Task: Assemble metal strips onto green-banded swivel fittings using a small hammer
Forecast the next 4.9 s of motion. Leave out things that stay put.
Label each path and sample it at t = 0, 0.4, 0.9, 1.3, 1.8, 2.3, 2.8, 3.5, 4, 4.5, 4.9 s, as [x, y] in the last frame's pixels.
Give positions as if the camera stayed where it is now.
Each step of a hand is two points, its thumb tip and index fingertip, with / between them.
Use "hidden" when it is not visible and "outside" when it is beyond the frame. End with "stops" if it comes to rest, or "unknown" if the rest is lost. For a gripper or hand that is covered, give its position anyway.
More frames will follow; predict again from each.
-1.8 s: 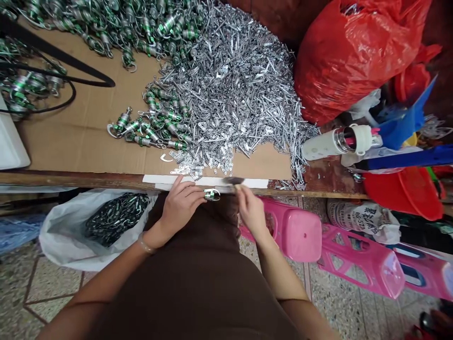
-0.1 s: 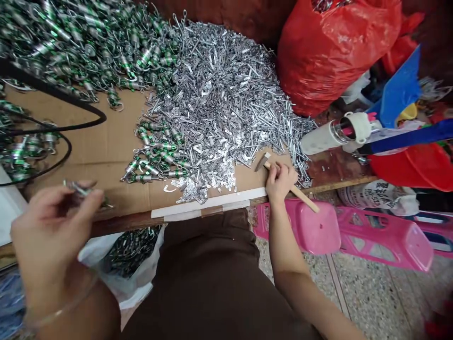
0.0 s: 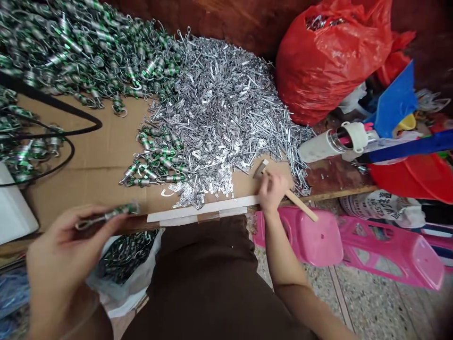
green-banded swivel fitting: hidden [195, 209] [215, 223] [216, 227] [222, 228] [222, 228] [220, 234] [220, 233] [218, 222] stops
right hand: [262, 176]/[259, 169] [229, 186]/[225, 187] [232, 179]/[230, 182] [230, 192]/[230, 193] [232, 237]/[225, 238] [229, 230]/[225, 231] [229, 232]/[226, 233] [228, 233]/[226, 229] [222, 213]/[222, 216] [219, 210]/[226, 211] [223, 200]/[219, 201]

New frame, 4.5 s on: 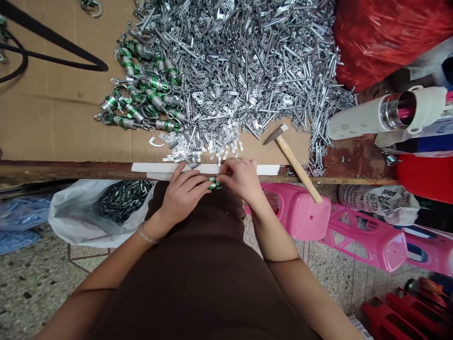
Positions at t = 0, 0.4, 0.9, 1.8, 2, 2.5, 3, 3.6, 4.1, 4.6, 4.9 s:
small wooden-handled hammer: [294, 162] [294, 162] [294, 162] [282, 171] [255, 199] [279, 171] [297, 160] stops
green-banded swivel fitting: [212, 184] [213, 182] [211, 184] [214, 184] [214, 184] [213, 184] [213, 188] [219, 191] [213, 193] [215, 191] [214, 185]
left hand: [208, 188]/[213, 184] [207, 187]/[213, 185] [207, 187]/[213, 186] [207, 187]/[212, 185] [207, 187]/[211, 185] [205, 189]/[212, 187] [207, 195]/[213, 191] [212, 195]/[216, 193] [208, 190]/[209, 192] [210, 194]/[216, 188] [208, 187]/[215, 180]
right hand: [215, 174]/[222, 177] [222, 163]/[217, 164] [222, 176]/[216, 175] [271, 155]/[271, 155] [239, 189]/[232, 181] [269, 161]/[265, 154] [239, 153]/[236, 153] [224, 198]/[223, 193] [222, 191]/[218, 191] [219, 183]/[216, 186] [219, 168]/[218, 166]

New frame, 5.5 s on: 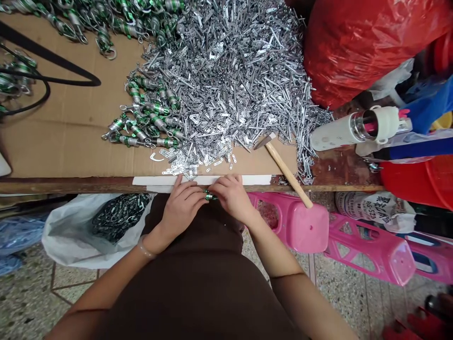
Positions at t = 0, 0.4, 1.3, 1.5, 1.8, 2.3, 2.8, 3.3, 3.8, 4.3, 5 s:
small wooden-handled hammer: [285, 170] [285, 169] [278, 186] [290, 173] [288, 169] stops
left hand: [206, 198]/[206, 197] [206, 197]/[206, 198] [207, 198]/[206, 196] [207, 200]/[206, 195] [201, 201]/[206, 197] [201, 203]/[207, 189] [208, 200]/[212, 198] [211, 203]/[216, 201] [206, 198]/[214, 191] [207, 198]/[209, 192] [208, 198]/[206, 197]
right hand: [211, 189]/[208, 191] [268, 153]/[275, 148] [264, 169]/[263, 161] [277, 152]/[280, 145] [236, 165]/[231, 163] [217, 184]/[215, 188] [223, 201]/[221, 198] [221, 201]/[218, 199] [214, 187]/[215, 189] [235, 161]/[231, 164] [212, 187]/[215, 187]

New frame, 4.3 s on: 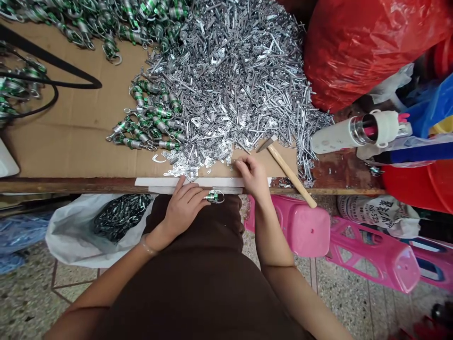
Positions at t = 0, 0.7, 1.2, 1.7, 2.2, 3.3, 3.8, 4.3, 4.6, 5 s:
small wooden-handled hammer: [287, 171] [287, 171] [283, 174] [245, 210] [278, 180] [289, 180] stops
green-banded swivel fitting: [211, 196] [208, 196] [211, 197] [212, 196] [195, 202] hidden hidden hidden hidden hidden
green-banded swivel fitting: [168, 144] [168, 144] [168, 144] [168, 144] [168, 144] [189, 186] [204, 201] [210, 199] stops
left hand: [208, 200]/[210, 193] [208, 200]/[206, 198] [208, 200]/[207, 198] [208, 200]/[206, 198] [189, 208]/[187, 207] [184, 192]/[194, 184] [205, 204]/[209, 183] [206, 201]/[205, 201] [207, 204]/[208, 205] [208, 205]/[212, 199]
right hand: [235, 163]/[231, 167] [213, 189]/[216, 189] [270, 160]/[270, 160] [230, 202]/[225, 192] [271, 168]/[272, 162] [228, 158]/[230, 160] [217, 206]/[210, 208] [220, 199]/[218, 200] [218, 203]/[215, 201] [217, 195]/[212, 198]

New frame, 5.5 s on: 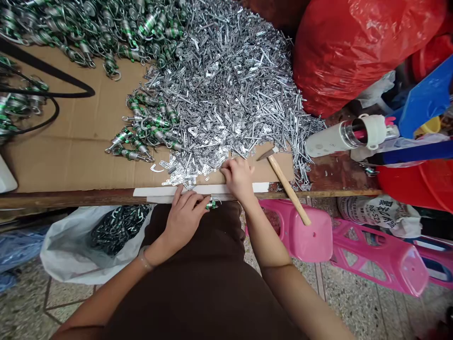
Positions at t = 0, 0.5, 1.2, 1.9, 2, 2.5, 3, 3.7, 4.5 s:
small wooden-handled hammer: [286, 185] [286, 185] [248, 221] [285, 183] [287, 182] [282, 179] stops
left hand: [206, 206]/[210, 198] [205, 207]/[207, 205] [205, 207]/[207, 205] [203, 208]/[208, 208] [201, 210]/[209, 210] [204, 212]/[207, 201] [205, 207]/[205, 206] [207, 207]/[212, 199] [204, 208]/[210, 201]
right hand: [225, 169]/[224, 169] [210, 194]/[207, 194] [229, 207]/[224, 203] [271, 161]/[275, 152] [271, 157]/[274, 148] [223, 188]/[222, 192] [219, 206]/[216, 204] [215, 195]/[214, 196] [215, 196]/[209, 195]

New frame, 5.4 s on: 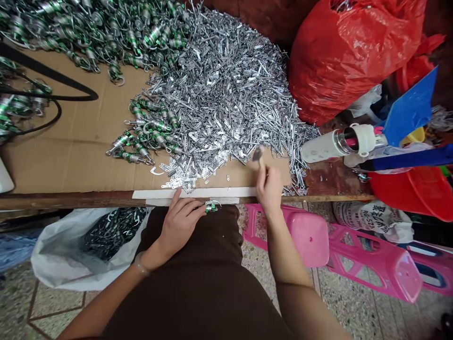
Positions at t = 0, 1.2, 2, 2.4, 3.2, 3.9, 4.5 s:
right hand: [259, 172]/[257, 171] [228, 164]/[225, 165] [219, 213]/[219, 208] [217, 211]/[213, 209] [212, 168]/[211, 169] [213, 194]/[204, 192] [245, 176]/[251, 175]

